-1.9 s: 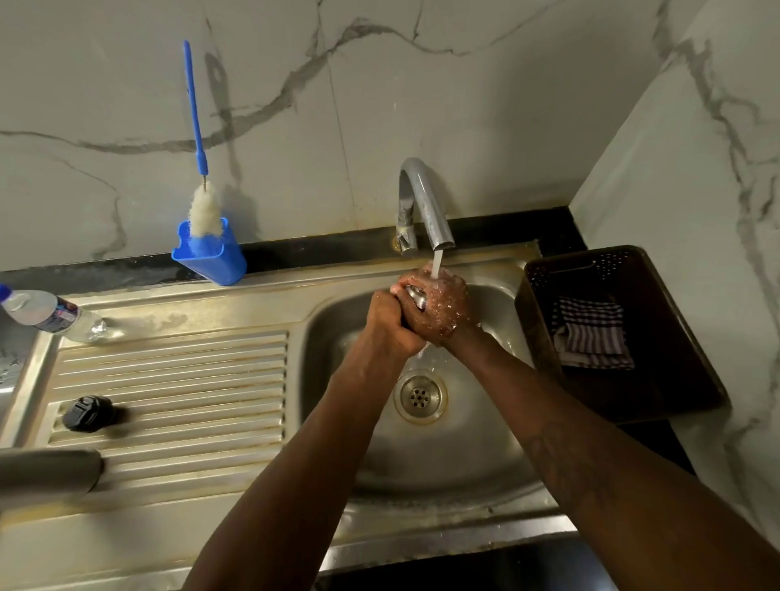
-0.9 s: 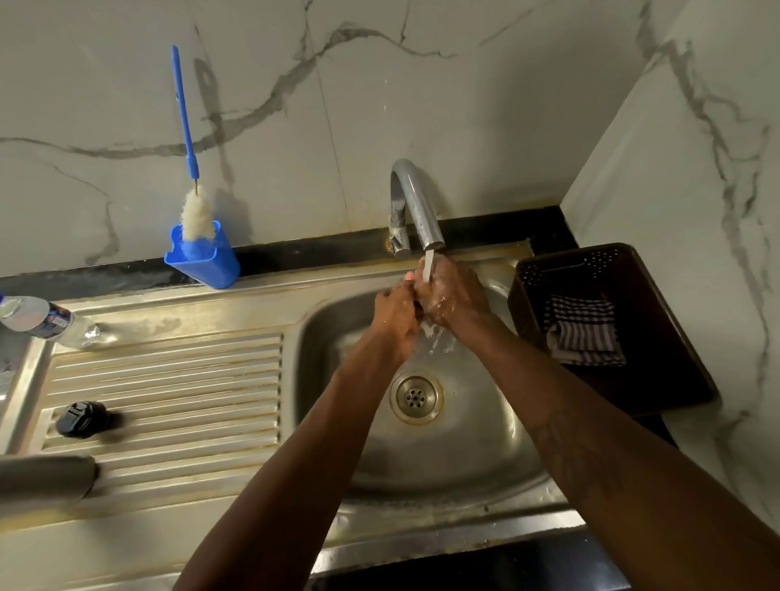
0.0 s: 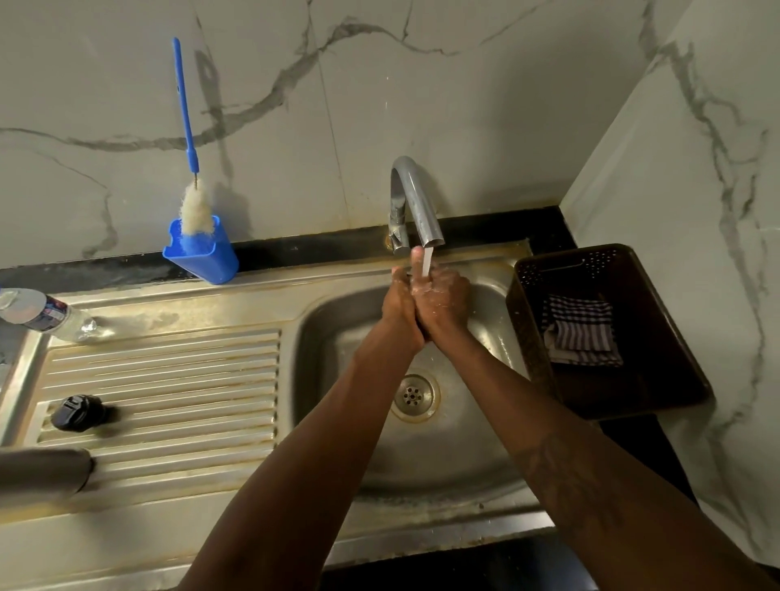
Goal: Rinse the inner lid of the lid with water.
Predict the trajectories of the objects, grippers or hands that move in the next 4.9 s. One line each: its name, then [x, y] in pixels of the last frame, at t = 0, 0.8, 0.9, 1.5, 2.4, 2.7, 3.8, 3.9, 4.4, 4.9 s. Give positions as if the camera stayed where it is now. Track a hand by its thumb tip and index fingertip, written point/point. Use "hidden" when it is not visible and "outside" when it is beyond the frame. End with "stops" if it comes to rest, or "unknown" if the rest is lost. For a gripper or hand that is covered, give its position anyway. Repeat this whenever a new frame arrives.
small steel thermos lid: hidden [409, 302] [409, 288] [419, 292] [419, 299] [411, 312] [377, 313] [369, 315] [362, 316] [360, 326]
left hand: [405, 264]/[425, 277] [413, 284]/[418, 274] [417, 298]/[416, 273] [408, 267]/[433, 289] [420, 290]/[408, 267] [399, 259]/[407, 241] [362, 312]/[368, 325] [346, 321]/[349, 327] [319, 357]/[300, 311] [324, 387]/[319, 340]
right hand: [410, 262]/[407, 289] [412, 276]/[411, 276] [421, 259]/[413, 269] [410, 296]/[426, 310] [417, 271]/[406, 285] [402, 285]/[394, 296] [363, 342]/[370, 307] [354, 346]/[363, 297] [344, 358]/[375, 323] [333, 353]/[358, 302]

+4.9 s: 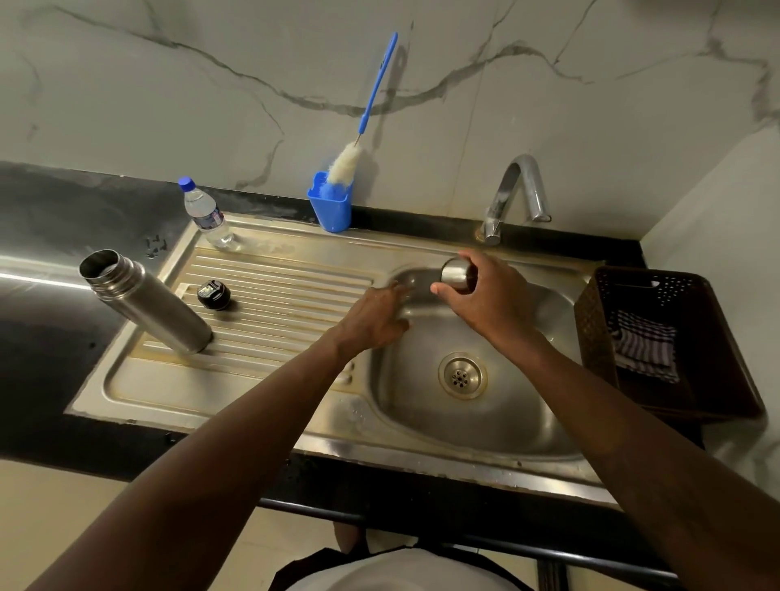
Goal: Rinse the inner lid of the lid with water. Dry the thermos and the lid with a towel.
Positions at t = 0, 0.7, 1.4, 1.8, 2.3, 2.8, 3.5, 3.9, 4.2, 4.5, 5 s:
small steel thermos lid: [458, 275] [403, 295] [250, 283] [244, 270] [236, 271] stops
purple checkered towel: [642, 346] [642, 346] [642, 346] [642, 346] [642, 346] [642, 346] [642, 346] [642, 346] [626, 334] [653, 342] [676, 290]
left hand: [408, 324]/[412, 287] [356, 317]/[352, 294] [240, 332]/[237, 320] [250, 326]/[247, 314] [258, 314]/[254, 300] [352, 299]/[347, 276] [564, 321]/[561, 298] [617, 335]/[612, 308] [623, 338]/[615, 314] [629, 334]/[617, 302] [635, 257]/[634, 266]
right hand: [435, 288]/[462, 256] [374, 313]/[398, 285] [241, 304]/[245, 270] [236, 291]/[238, 253] [243, 286]/[255, 242] [350, 272]/[366, 243] [574, 289]/[572, 286] [631, 326]/[630, 324] [618, 327]/[627, 334] [686, 306]/[684, 313] [721, 192]/[721, 202]

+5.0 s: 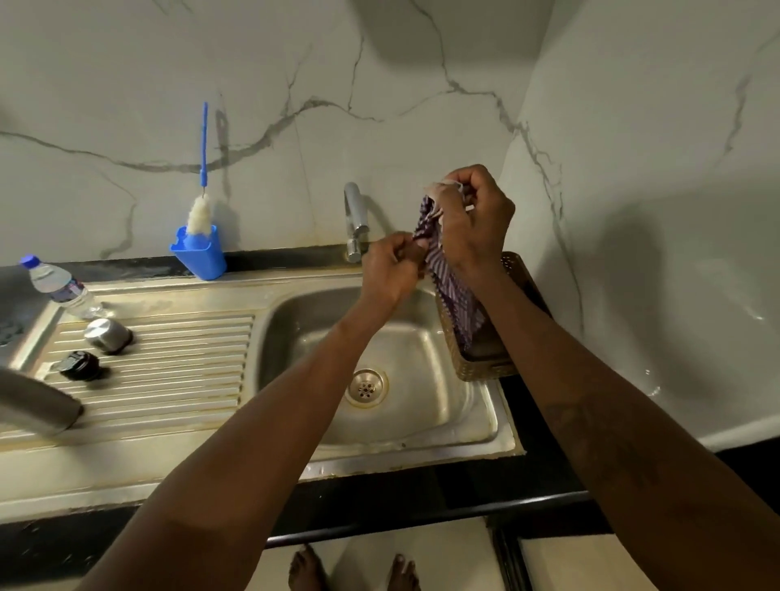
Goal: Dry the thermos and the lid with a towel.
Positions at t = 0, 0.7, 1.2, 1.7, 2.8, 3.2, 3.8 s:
stainless steel thermos: [32, 403] [32, 403] [32, 403] [32, 403] [42, 383] [49, 366] [115, 255]
purple checkered towel: [448, 262] [210, 306] [147, 329] [69, 294] [29, 362] outside [47, 313]
left hand: [424, 244]/[427, 251] [221, 202]/[232, 214] [169, 312]/[163, 308] [88, 268]/[89, 254] outside outside [31, 235]/[88, 245]
right hand: [442, 185]/[447, 192] [225, 216]/[237, 217] [152, 267]/[144, 257] [115, 292]/[140, 287] [34, 334]/[48, 320] [4, 331]/[11, 326] [41, 264]/[58, 225]

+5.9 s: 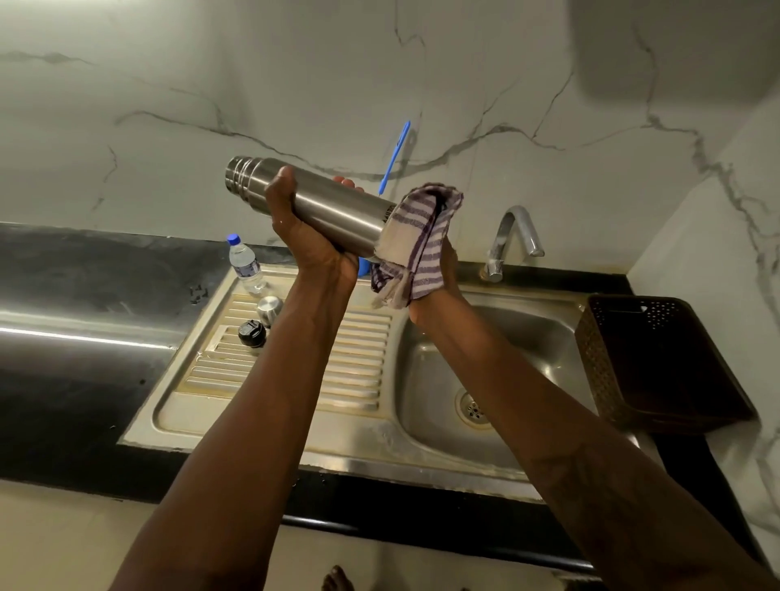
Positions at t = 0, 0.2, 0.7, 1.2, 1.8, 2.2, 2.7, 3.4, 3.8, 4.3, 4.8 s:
stainless steel thermos: hidden [326, 223] [307, 210] [355, 259] [361, 279] [370, 298] [383, 283] [387, 254] [369, 245] [362, 222] [356, 217]
purple checkered towel: hidden [417, 224] [371, 223] [400, 203] [414, 207] [453, 273] [445, 276] [413, 259] [410, 288] [415, 277] [416, 246]

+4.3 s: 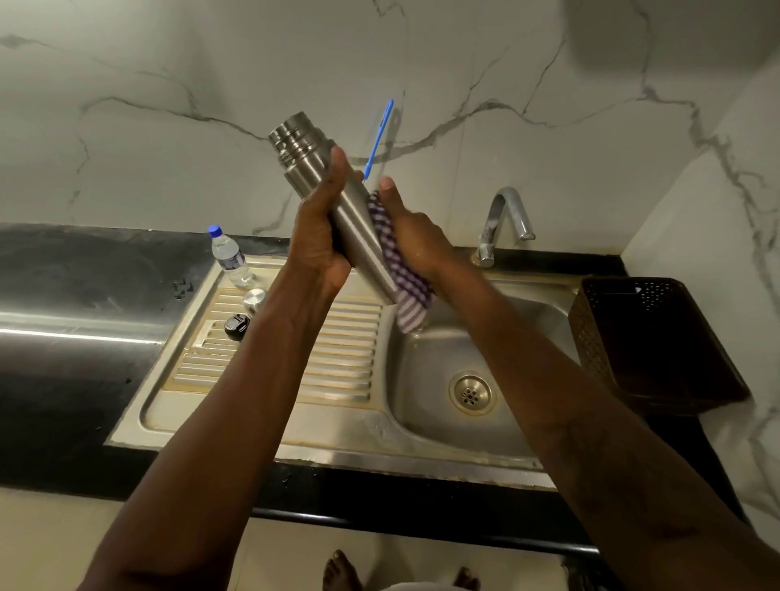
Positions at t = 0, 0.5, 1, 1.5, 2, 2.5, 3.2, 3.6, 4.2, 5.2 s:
stainless steel thermos: [340, 210] [336, 204] [328, 212] [329, 182] [389, 255] [378, 242] [376, 253] [348, 256] [316, 241] [330, 258]
purple checkered towel: [400, 266] [399, 233] [430, 262] [391, 268] [438, 240] [436, 230] [431, 242] [416, 260] [399, 289] [420, 301]
left hand: [358, 164]/[368, 174] [311, 177]/[334, 186] [316, 166]/[343, 175] [339, 160]/[370, 181] [424, 243]/[411, 246] [401, 281]/[371, 236] [388, 283]/[356, 235] [363, 282]/[333, 239] [317, 260]/[314, 219] [331, 280]/[330, 237]
right hand: [373, 184]/[364, 238] [425, 183]/[400, 187] [417, 177]/[396, 207] [349, 200]/[356, 219] [414, 116]/[394, 173] [387, 149]/[411, 170] [434, 154]/[427, 206] [388, 226]/[394, 205] [382, 242]/[382, 236] [392, 260]/[400, 247]

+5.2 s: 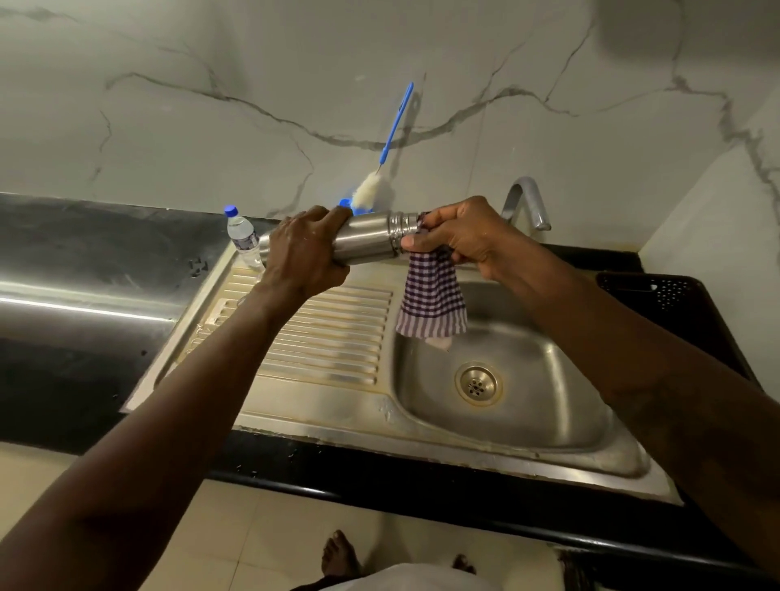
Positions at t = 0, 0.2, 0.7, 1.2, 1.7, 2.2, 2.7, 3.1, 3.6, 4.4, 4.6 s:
stainless steel thermos: [344, 240] [339, 246] [353, 218] [389, 238] [382, 231] [386, 223] [341, 230] [383, 232] [376, 225] [359, 220] [355, 208]
purple checkered towel: [431, 286] [434, 242] [387, 223] [362, 262] [347, 241] [421, 206] [340, 220] [373, 175] [390, 180] [369, 192] [351, 196]
left hand: [343, 263]/[344, 220] [371, 258]/[339, 229] [324, 193]/[368, 202] [345, 216]/[367, 231] [321, 211]/[353, 259] [375, 207]/[381, 228] [307, 197]/[364, 212] [333, 198]/[384, 199] [345, 187]/[401, 214] [359, 167]/[371, 194] [327, 185]/[365, 192]
right hand: [405, 244]/[414, 232] [441, 184]/[448, 186] [378, 209]/[387, 185] [376, 245]/[384, 227] [374, 232]/[368, 225] [384, 212]/[393, 205] [349, 221]/[345, 197] [376, 168]/[373, 142] [386, 165]/[373, 166] [374, 185]/[366, 190] [343, 192]/[355, 143]

